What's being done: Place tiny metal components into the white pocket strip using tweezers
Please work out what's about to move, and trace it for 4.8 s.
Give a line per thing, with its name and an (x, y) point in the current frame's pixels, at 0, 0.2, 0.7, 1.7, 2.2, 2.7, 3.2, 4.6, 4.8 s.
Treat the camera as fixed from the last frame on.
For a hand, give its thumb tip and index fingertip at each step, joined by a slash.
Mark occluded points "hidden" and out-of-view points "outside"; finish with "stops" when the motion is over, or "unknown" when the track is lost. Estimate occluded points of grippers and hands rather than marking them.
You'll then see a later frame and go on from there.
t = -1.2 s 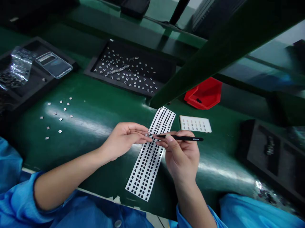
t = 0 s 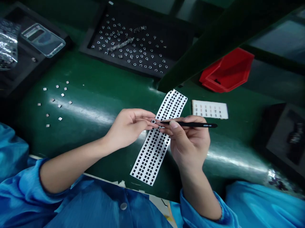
black tweezers: (189, 124) (189, 124) (188, 124) (192, 127) (191, 129) (205, 128) (215, 130) (145, 119) (144, 120)
tiny square metal component: (153, 121) (154, 121) (153, 122) (155, 121) (155, 127) hidden hidden hidden hidden
left hand: (151, 122)/(158, 117) (151, 123)/(160, 119) (153, 123)/(159, 120) (158, 123)/(158, 119) (158, 128)/(150, 135) (139, 57)/(139, 64) (148, 56)/(142, 57) (126, 145)/(129, 129) (126, 146)/(129, 129)
right hand: (172, 123)/(184, 121) (172, 122)/(184, 121) (171, 122)/(183, 121) (171, 123)/(186, 123) (172, 127)/(182, 125) (190, 124)/(193, 122) (200, 126)/(199, 125) (130, 122)/(139, 119) (131, 123)/(138, 120)

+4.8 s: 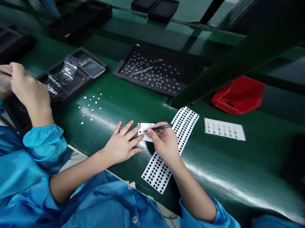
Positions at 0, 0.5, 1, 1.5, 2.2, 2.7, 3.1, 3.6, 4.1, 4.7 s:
black tweezers: (159, 128) (168, 130) (172, 136) (185, 138) (235, 140) (225, 137) (222, 137) (217, 137) (211, 135) (199, 134)
tiny white-edged square adhesive frame: hidden (144, 131) (144, 136) (152, 135) (190, 131) (186, 132) (183, 132) (178, 131) (173, 130) (167, 130)
left hand: (141, 149)/(144, 136) (136, 144)/(138, 138) (81, 124)/(85, 126) (87, 126)/(91, 125) (175, 140)/(177, 139) (163, 138)/(173, 132) (159, 135)/(175, 131) (160, 125)/(164, 123) (161, 125)/(162, 124) (164, 128)/(163, 125)
right hand: (148, 129)/(154, 128) (154, 129)/(161, 127) (156, 136)/(164, 133) (167, 136)/(177, 136) (219, 134)/(225, 134) (210, 133)/(221, 133) (209, 133)/(217, 133) (202, 134)/(211, 134) (196, 133)/(205, 133) (185, 131)/(196, 131)

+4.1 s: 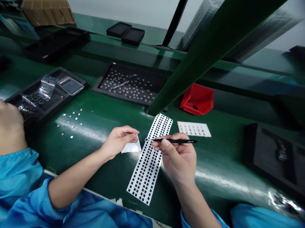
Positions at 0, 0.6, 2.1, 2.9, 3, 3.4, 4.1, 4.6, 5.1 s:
black tweezers: (174, 141) (167, 139) (163, 139) (162, 139) (162, 139) (163, 139) (164, 141) (165, 142) (166, 147)
left hand: (138, 135)/(139, 134) (141, 137)/(140, 135) (139, 138)/(143, 137) (139, 137)/(143, 136) (139, 138)/(143, 137) (141, 139)/(143, 136) (143, 137)/(140, 135) (133, 127)/(124, 125) (130, 91)/(129, 90)
right hand: (163, 140)/(171, 139) (156, 139)/(166, 137) (152, 137)/(161, 136) (152, 137)/(161, 136) (152, 137)/(161, 136) (151, 138)/(160, 137) (150, 139)/(160, 139) (151, 139)/(160, 139) (152, 144)/(155, 143)

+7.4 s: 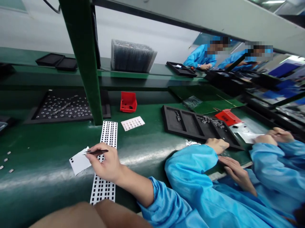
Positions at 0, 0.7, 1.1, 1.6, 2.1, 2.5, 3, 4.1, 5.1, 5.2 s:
black tweezers: (96, 152) (104, 145) (86, 150) (86, 152) (95, 146) (97, 146) (99, 144) (107, 140) stops
tiny square metal component: hidden hidden hidden hidden hidden hidden (43, 182) (68, 173) (82, 148) (83, 147)
tiny white-edged square adhesive frame: (72, 161) (72, 161) (72, 161) (72, 161) (76, 158) (77, 157) (77, 155) (84, 149) (87, 144) (86, 144)
right hand: (85, 160)/(89, 152) (94, 149)/(96, 146) (76, 156)/(85, 150) (76, 158)/(84, 152) (83, 152)/(93, 145) (86, 151)/(95, 146) (87, 149)/(97, 144) (96, 143)/(104, 140) (99, 140)/(107, 137) (98, 140)/(106, 137)

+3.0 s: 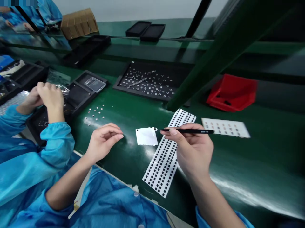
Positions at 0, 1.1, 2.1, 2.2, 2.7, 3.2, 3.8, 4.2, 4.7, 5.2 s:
black tweezers: (187, 130) (204, 131) (206, 129) (204, 129) (191, 129) (183, 130) stops
tiny square metal component: (124, 136) (159, 145) (155, 124) (155, 123) (159, 128) stops
tiny white-edged square adhesive frame: (155, 129) (167, 127) (170, 124) (169, 124) (161, 127) (157, 128) stops
left hand: (122, 137)/(122, 135) (157, 148)/(163, 144) (157, 124)/(155, 124) (157, 124)/(154, 123) (160, 128)/(157, 126) (158, 129)/(158, 126) (159, 129)/(158, 126) (157, 128)/(158, 126) (157, 129)/(158, 126) (157, 132)/(159, 126)
right hand: (170, 129)/(181, 129) (185, 129)/(195, 129) (188, 126)/(200, 127) (187, 126)/(199, 127) (175, 127)/(186, 127) (169, 127)/(179, 128) (168, 128)/(177, 128) stops

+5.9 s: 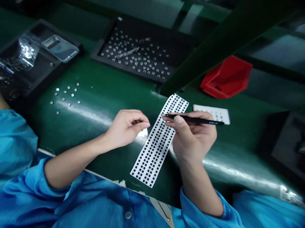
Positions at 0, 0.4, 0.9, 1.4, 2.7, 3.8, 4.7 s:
black tweezers: (193, 118) (194, 114) (194, 113) (207, 130) (145, 113) (178, 118) (183, 114)
tiny white-edged square adhesive frame: hidden hidden (123, 120) (123, 120) (123, 120) (146, 118) (156, 115)
left hand: (149, 123)/(148, 128) (150, 118)/(148, 121) (157, 56)/(158, 61) (163, 53)/(160, 55) (126, 141)/(128, 134) (75, 99)/(76, 99) unknown
right hand: (174, 116)/(187, 116) (182, 108)/(189, 109) (180, 110)/(184, 110) (182, 123)/(191, 122) (130, 115)/(138, 113) (163, 116)/(170, 115) (174, 116)/(172, 110)

